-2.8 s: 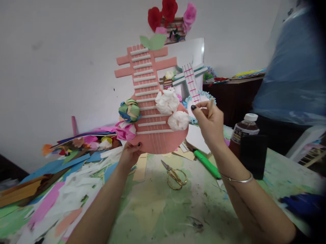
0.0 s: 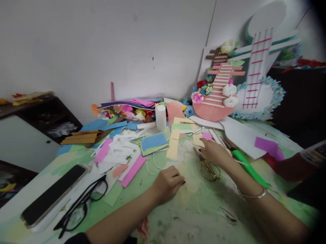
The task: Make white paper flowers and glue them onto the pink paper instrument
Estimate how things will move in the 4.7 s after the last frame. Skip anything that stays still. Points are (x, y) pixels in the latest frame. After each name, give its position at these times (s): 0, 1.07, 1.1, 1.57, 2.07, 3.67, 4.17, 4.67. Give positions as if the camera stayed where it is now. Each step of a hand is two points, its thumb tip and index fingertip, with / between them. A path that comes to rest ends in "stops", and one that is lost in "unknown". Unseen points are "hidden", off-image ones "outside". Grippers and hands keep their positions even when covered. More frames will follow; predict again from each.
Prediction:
gold-handled scissors: (206, 166) (205, 162) (205, 162) (213, 159) (214, 159) hidden (224, 158) (224, 158)
white tissue paper roll: (161, 117) (161, 117) (161, 117) (161, 117) (161, 117) (207, 168) (207, 170) (206, 172)
left hand: (183, 178)/(184, 182) (182, 173)/(176, 156) (182, 176)/(177, 158) (185, 194)/(185, 174) (163, 122)/(152, 105) (175, 164)/(172, 162) (161, 159)/(161, 162) (193, 182)/(187, 160)
right hand: (204, 149)/(200, 142) (207, 173)/(199, 166) (209, 173)/(201, 165) (217, 169)/(212, 162) (216, 167)/(213, 164) unknown

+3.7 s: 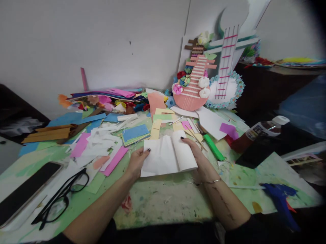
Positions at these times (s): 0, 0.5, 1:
left hand: (153, 149)/(152, 149) (142, 147)/(142, 149) (171, 162)/(166, 145)

